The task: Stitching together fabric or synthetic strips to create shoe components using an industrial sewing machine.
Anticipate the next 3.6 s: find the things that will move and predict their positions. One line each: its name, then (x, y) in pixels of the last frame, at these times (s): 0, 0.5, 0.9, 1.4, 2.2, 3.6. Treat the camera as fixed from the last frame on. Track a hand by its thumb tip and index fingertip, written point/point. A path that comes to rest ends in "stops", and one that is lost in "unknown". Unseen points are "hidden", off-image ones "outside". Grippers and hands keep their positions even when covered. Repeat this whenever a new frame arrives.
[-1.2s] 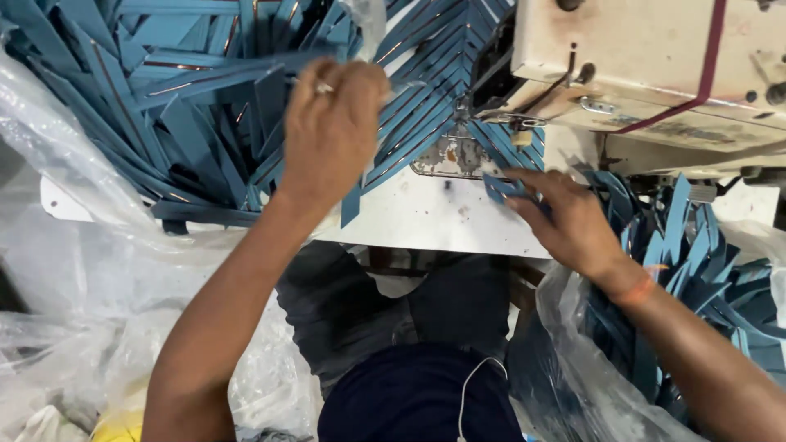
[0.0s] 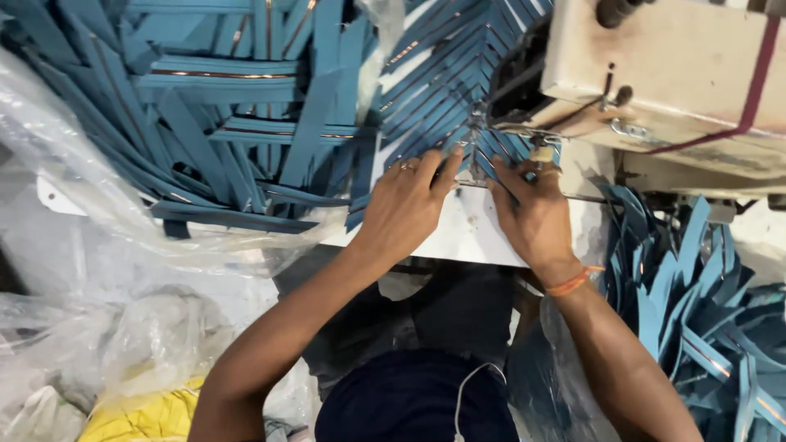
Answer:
stitched chevron chain of blue strips: (452, 86) (460, 83) (457, 77) (458, 73) (475, 90) (459, 66)
blue strip with metallic stripe: (399, 182) (408, 177) (407, 170) (406, 158) (431, 167) hidden
blue strip with angled end: (513, 172) (519, 170) (516, 164) (516, 163) (528, 207) hidden
left hand: (445, 182)/(456, 144) (442, 176)/(454, 141) (442, 167)/(451, 134) (446, 157)/(455, 124) (408, 188)/(426, 168) (441, 163)/(454, 126)
right hand: (493, 186)/(497, 162) (487, 181)/(487, 157) (485, 176)/(486, 151) (490, 166)/(489, 150) (608, 267)/(595, 244) (482, 164)/(486, 147)

